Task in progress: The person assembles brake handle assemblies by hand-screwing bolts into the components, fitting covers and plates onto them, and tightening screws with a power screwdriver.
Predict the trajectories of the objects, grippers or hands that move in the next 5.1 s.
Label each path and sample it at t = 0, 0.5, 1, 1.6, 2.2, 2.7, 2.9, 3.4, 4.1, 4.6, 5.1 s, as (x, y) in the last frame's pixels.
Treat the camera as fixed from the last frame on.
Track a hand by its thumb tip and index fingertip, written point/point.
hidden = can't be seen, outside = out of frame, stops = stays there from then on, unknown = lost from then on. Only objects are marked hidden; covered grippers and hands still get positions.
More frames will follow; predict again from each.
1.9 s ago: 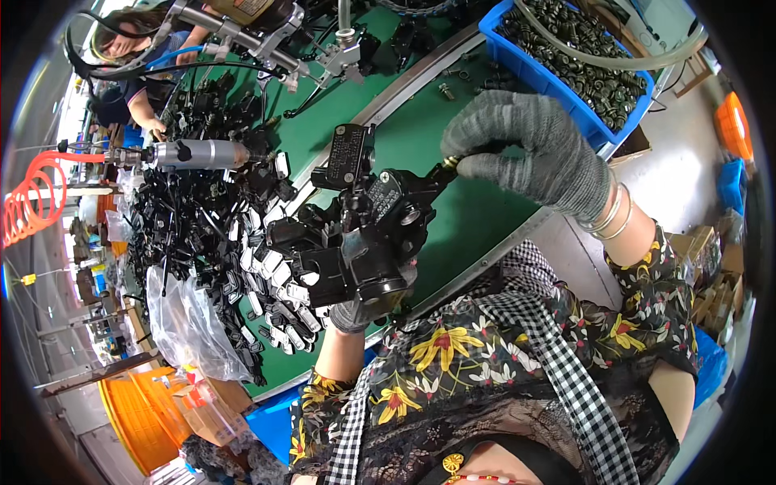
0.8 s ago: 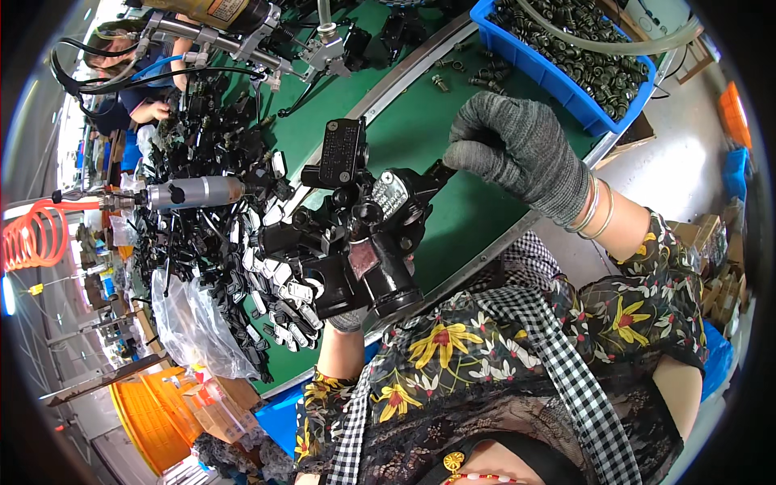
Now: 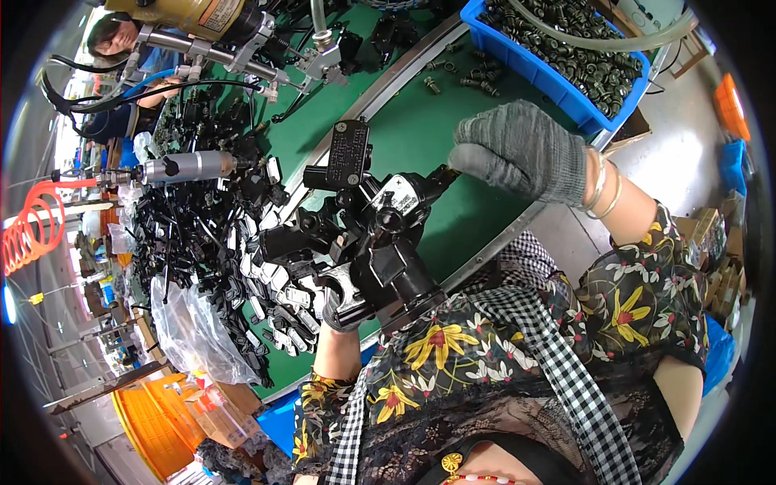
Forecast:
bunch of black brake handle assemblies: (361, 228) (354, 225) (380, 217) (386, 212) (392, 193) (379, 208) (379, 209) (375, 207) (372, 204) (384, 200) (405, 204)
brass-coloured bolt: (452, 171) (456, 170) (466, 165) (467, 155) (467, 136) (450, 132) (443, 131) (423, 128) (423, 137) (437, 134) (459, 135)
brass-coloured bolt: hidden hidden hidden hidden (571, 145) (421, 181) (428, 188) (435, 195) (450, 198) (439, 188) (492, 188)
left hand: (352, 246)/(363, 209) (360, 241)/(361, 205) (391, 243)/(381, 200) (413, 252)/(392, 202) (417, 249)/(399, 205) (406, 269)/(384, 224) (393, 265)/(389, 232) (387, 251)/(377, 215) (350, 232)/(355, 210) (387, 240)/(373, 211) (411, 238)/(402, 210)
right hand: (454, 171)/(462, 152) (454, 154)/(482, 174) (594, 86)/(594, 72) (602, 100)/(597, 85) (579, 143)/(575, 114) (440, 191)/(427, 156) (442, 203)/(435, 168) (425, 182)/(453, 164) (461, 197)/(471, 190) (620, 102)/(611, 86) (641, 114)/(627, 100)

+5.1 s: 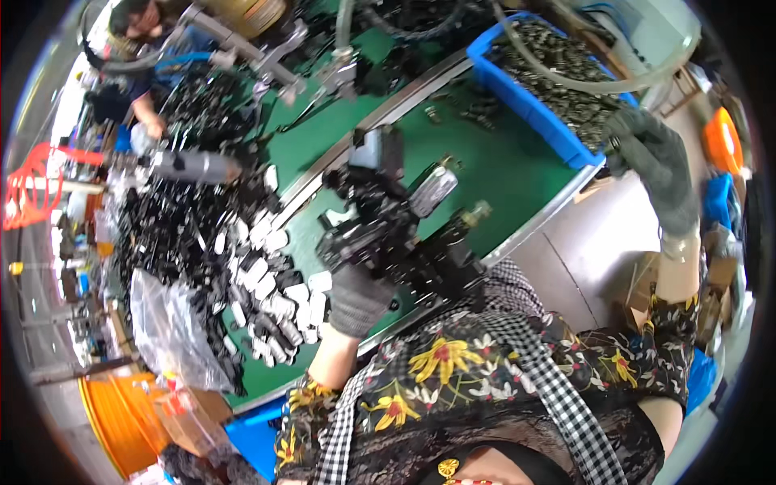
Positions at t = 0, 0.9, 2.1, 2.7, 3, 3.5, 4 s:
bunch of black brake handle assemblies: (394, 224) (386, 223) (372, 203) (373, 202) (380, 198) (375, 203) (404, 211)
brass-coloured bolt: (450, 162) hidden (393, 149) (391, 150) (395, 149) (407, 158) (433, 162)
brass-coloured bolt: (612, 145) (405, 215) (404, 205) (406, 206) (413, 196) (422, 204) (427, 218)
left hand: (398, 258)/(391, 230) (395, 261)/(391, 234) (370, 247)/(365, 244) (371, 247)/(359, 240) (371, 242)/(359, 236) (367, 248)/(375, 234) (380, 253)/(386, 231)
right hand: (621, 145)/(609, 132) (418, 226)/(415, 193) (414, 215)/(415, 193) (410, 207)/(421, 191) (413, 184)/(432, 183) (420, 213)/(447, 198) (558, 118)/(541, 95)

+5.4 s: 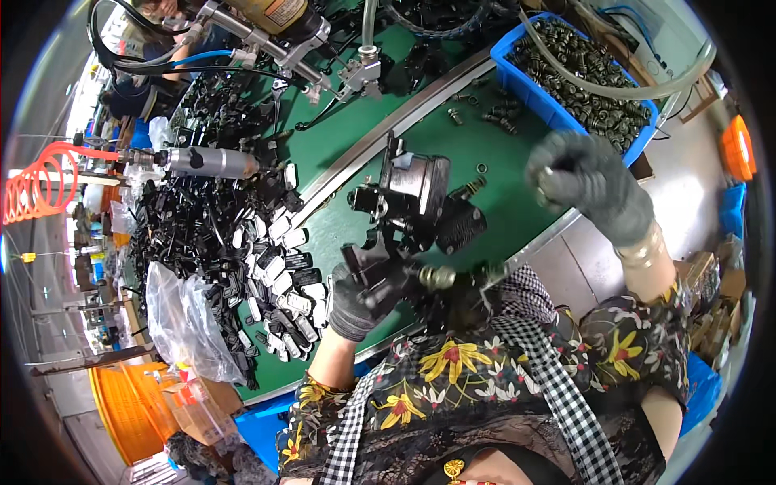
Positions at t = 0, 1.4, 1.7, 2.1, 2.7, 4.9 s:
brass-coloured bolt: (543, 184) (409, 198) (411, 200) (426, 199) hidden hidden
right hand: (546, 200)/(530, 174) (399, 172)/(404, 162) (420, 194)/(406, 182) (422, 181)/(440, 197) (489, 177)/(496, 168) (373, 129)/(379, 126)

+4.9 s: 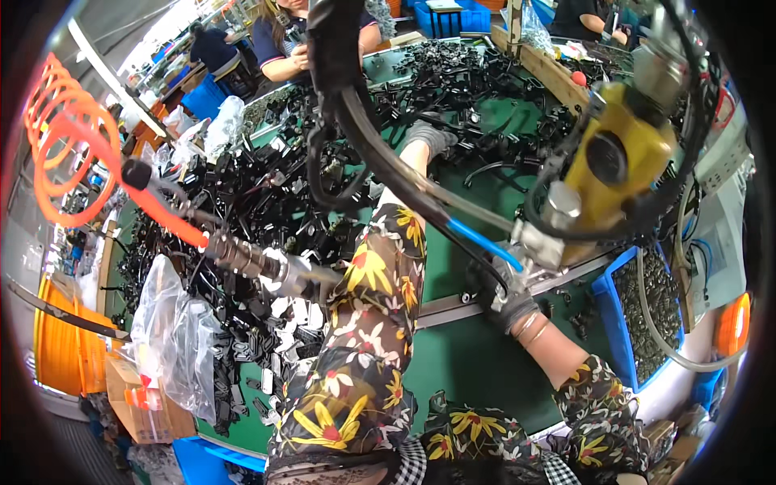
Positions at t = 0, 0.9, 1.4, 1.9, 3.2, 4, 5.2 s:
black brake lever with reservoir: (487, 291) (509, 323) (536, 368) (536, 368) (536, 368) (536, 368) (545, 385)
black brake lever with reservoir: (458, 141) (488, 294) (431, 297) (486, 341) (499, 368) stops
black brake lever with reservoir: hidden hidden hidden (395, 257) (468, 317) (473, 365) (489, 369)
black brake lever with reservoir: hidden (478, 267) (478, 267) (478, 267) (481, 253) (463, 320) (454, 337)
left hand: (456, 138)/(438, 136) (451, 304)/(448, 299) (414, 295)/(397, 268) (415, 265)/(404, 247) (434, 335)/(427, 313) (444, 363)/(443, 347) (412, 417)/(400, 395)
right hand: (473, 270)/(477, 266) (477, 370)/(476, 345) (459, 362)/(462, 314) (494, 338)/(482, 315) (485, 259)/(493, 240) (490, 306)/(477, 286) (561, 378)/(573, 354)

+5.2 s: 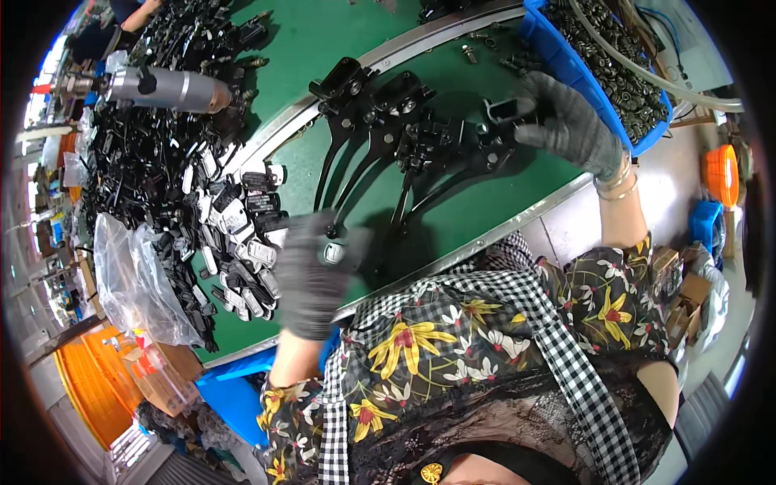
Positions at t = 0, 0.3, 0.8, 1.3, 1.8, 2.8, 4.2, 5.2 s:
black brake lever with reservoir: (497, 143) (513, 166) (464, 174) (474, 178) stops
black brake lever with reservoir: (427, 145) (434, 155) (425, 144) hidden hidden (405, 145) stops
black reservoir cover with plate: hidden hidden hidden hidden (285, 198) (261, 208) (364, 117) (353, 74)
black rubber gasket: hidden hidden hidden hidden (211, 258) (264, 206) hidden hidden
left hand: (346, 232)/(322, 208) (394, 212)/(385, 193) (390, 193)/(389, 169) (263, 245)/(252, 236) (226, 257)/(211, 251) (253, 209)/(265, 178) (344, 130)/(336, 103) (343, 87)/(339, 80)
right hand: (519, 136)/(523, 104) (537, 176)/(554, 154) (494, 175)/(508, 150) (334, 203)/(317, 181) (309, 206)/(289, 182) (284, 222)/(268, 206) (396, 90)/(393, 79) (364, 62)/(362, 50)

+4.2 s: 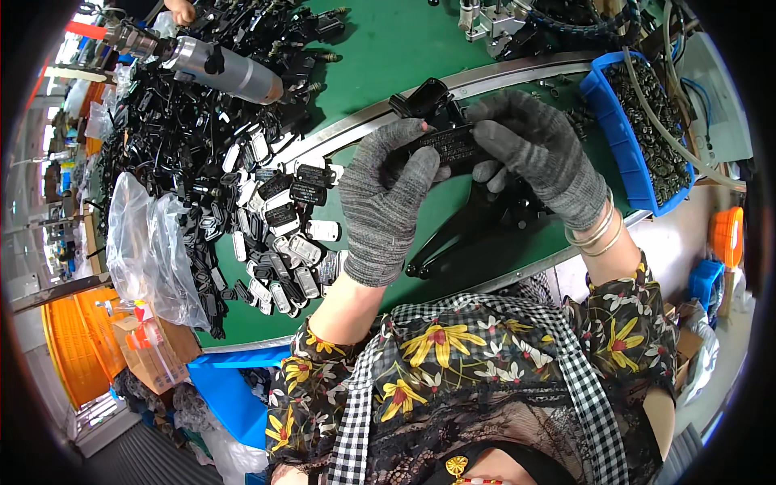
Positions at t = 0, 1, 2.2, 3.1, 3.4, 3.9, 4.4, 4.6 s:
black reservoir cover with plate: (451, 148) (427, 98) stops
black reservoir cover with plate: hidden hidden (343, 174) (369, 182) (330, 182) (412, 151) (442, 146) (453, 153)
black rubber gasket: hidden hidden (217, 216) (246, 221) (328, 198) (410, 159) hidden hidden
left hand: (427, 153)/(420, 126) (416, 109)/(410, 100) (230, 209)/(205, 211) (247, 238)/(246, 226) (327, 213)/(320, 184) (404, 167)/(397, 135) (417, 158)/(401, 113) (425, 154)/(427, 138)
right hand: (483, 132)/(476, 118) (437, 89)/(436, 77) (357, 167)/(344, 154) (383, 169)/(372, 157) (351, 176)/(347, 170) (429, 157)/(423, 144) (455, 168)/(467, 134) (473, 176)/(478, 138)

